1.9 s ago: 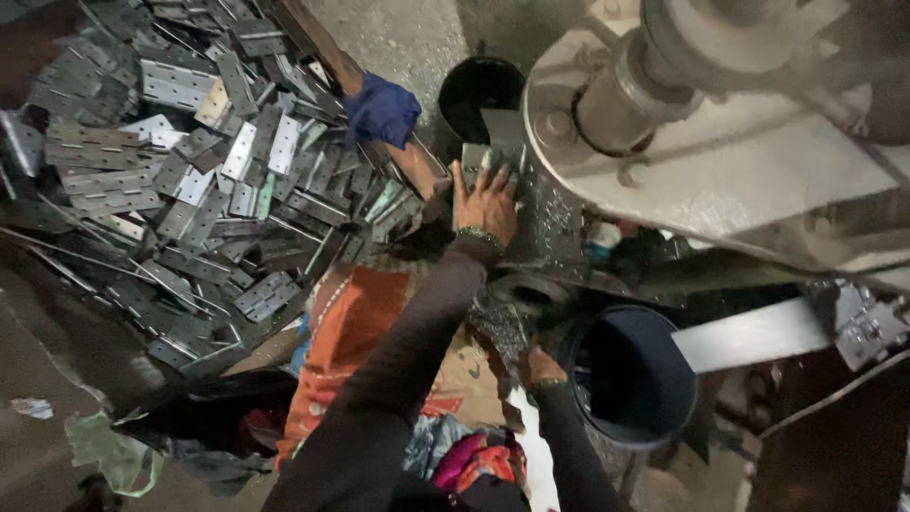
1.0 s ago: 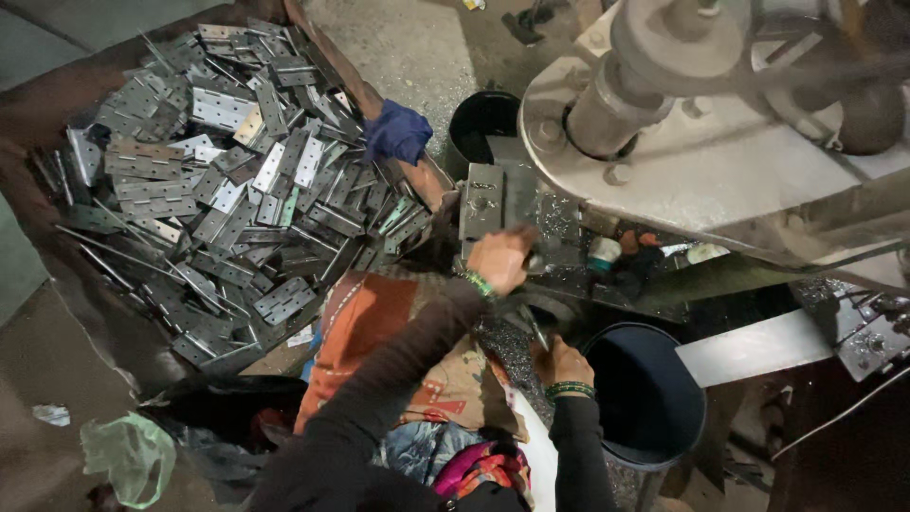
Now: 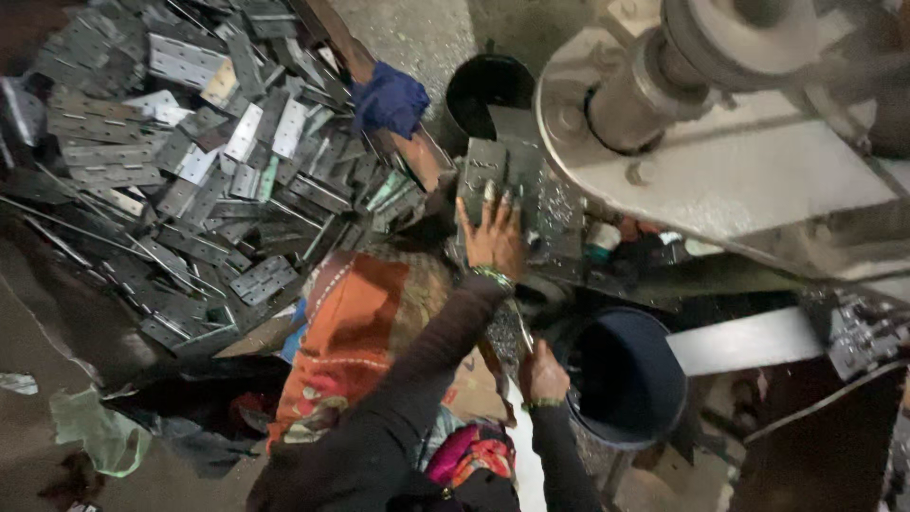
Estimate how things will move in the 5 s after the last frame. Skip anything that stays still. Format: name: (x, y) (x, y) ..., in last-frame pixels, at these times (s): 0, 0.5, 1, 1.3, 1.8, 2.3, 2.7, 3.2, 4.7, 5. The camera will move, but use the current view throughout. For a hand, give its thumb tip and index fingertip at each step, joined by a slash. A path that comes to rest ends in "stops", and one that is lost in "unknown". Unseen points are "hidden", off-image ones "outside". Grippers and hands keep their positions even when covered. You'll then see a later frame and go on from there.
metal lever handle: (525, 333) (525, 333) (532, 332) (528, 334) (522, 330) (519, 330) (532, 328) (532, 326) (535, 306) (535, 301)
steel hinge: (510, 208) (509, 210) (510, 196) (512, 199) (514, 192) (515, 175) (513, 169) (520, 165) hidden hidden
left hand: (517, 235)/(514, 204) (513, 244)/(511, 222) (514, 229)/(515, 204) (517, 238)/(515, 210) (511, 230)/(516, 206) (511, 219)/(513, 194) (512, 213)/(513, 187) (516, 212)/(516, 193) (311, 188)/(282, 162) (300, 154)/(285, 142)
right hand: (526, 348)/(536, 343) (525, 338)/(538, 349) (529, 338)/(542, 348) (523, 336)/(539, 351) (520, 338)/(532, 358) (523, 341)/(533, 348) (537, 338)/(545, 352) (533, 333)/(539, 344) (529, 322)/(543, 323) (530, 325)/(546, 327)

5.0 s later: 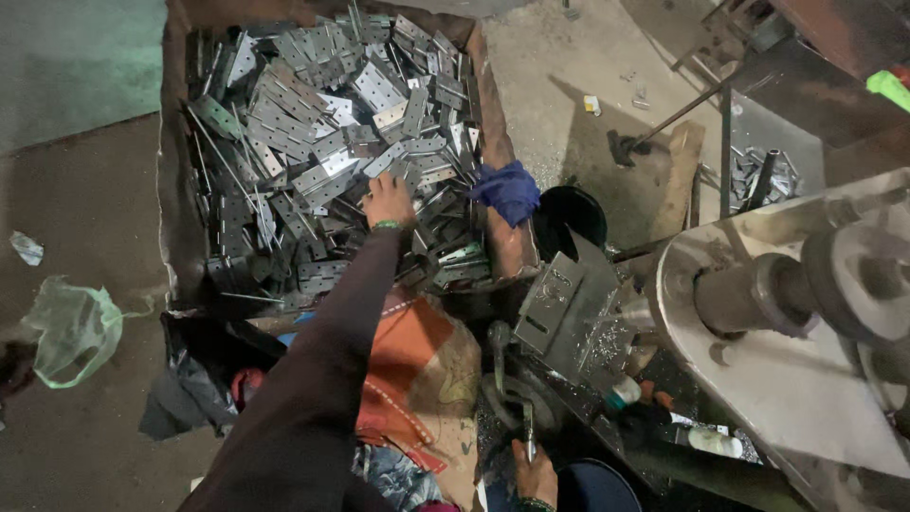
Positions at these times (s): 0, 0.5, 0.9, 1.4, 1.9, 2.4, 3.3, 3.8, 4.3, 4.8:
metal lever handle: (528, 415) (529, 421) (526, 419) (517, 429) (512, 435) (523, 432) (507, 438) (504, 446) stops
steel hinge: hidden hidden (353, 197) (364, 215) (546, 326) (544, 331) (563, 313) (564, 313) (567, 302) (571, 293)
left hand: (405, 192)/(399, 177) (392, 197)/(385, 172) (387, 215)/(370, 175) (377, 225)/(367, 205) (534, 351)/(547, 345) (529, 354)/(543, 331) (548, 345)/(557, 323) (547, 348)/(556, 327) (555, 338)/(564, 312) (566, 324)/(571, 300)
right hand: (514, 437)/(525, 446) (514, 445)/(523, 452) (512, 439)/(522, 446) (505, 435)/(515, 439) (500, 439)/(514, 450) (511, 438)/(522, 444) (495, 447)/(504, 467) (495, 454)/(506, 470) (499, 462)/(509, 471) (497, 460)/(509, 478)

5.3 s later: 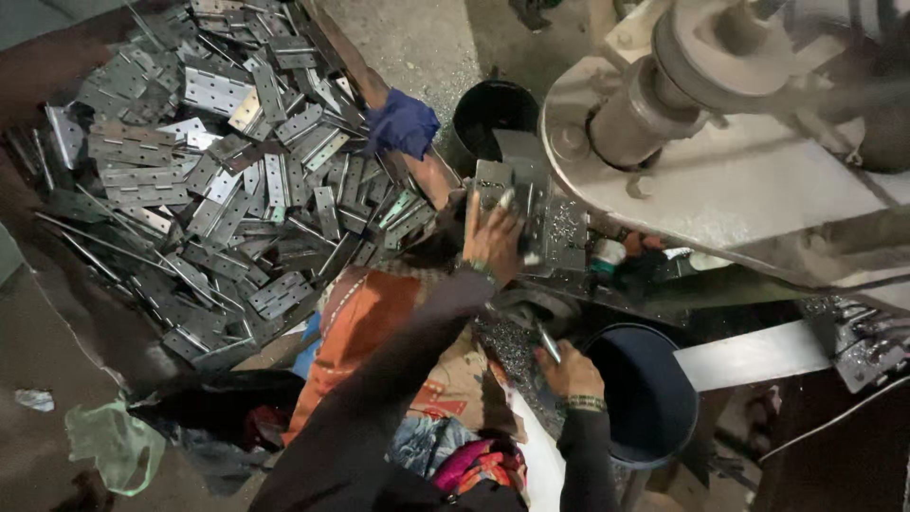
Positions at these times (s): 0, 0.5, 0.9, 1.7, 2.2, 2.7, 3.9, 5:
steel hinge: (526, 257) (531, 264) (523, 240) (520, 230) (520, 231) (523, 213) (525, 188) hidden
left hand: (525, 255)/(521, 220) (521, 274)/(538, 254) (546, 266)/(543, 250) (523, 268)/(521, 233) (521, 270)/(521, 235) (520, 251)/(522, 223) (516, 242)/(516, 236) (281, 193)/(263, 180)
right hand: (540, 354)/(558, 355) (534, 343)/(554, 342) (538, 352)/(554, 341) (535, 357)/(555, 365) (524, 356)/(544, 367) (522, 359)/(536, 366) (523, 362)/(539, 371) (552, 359)/(566, 358)

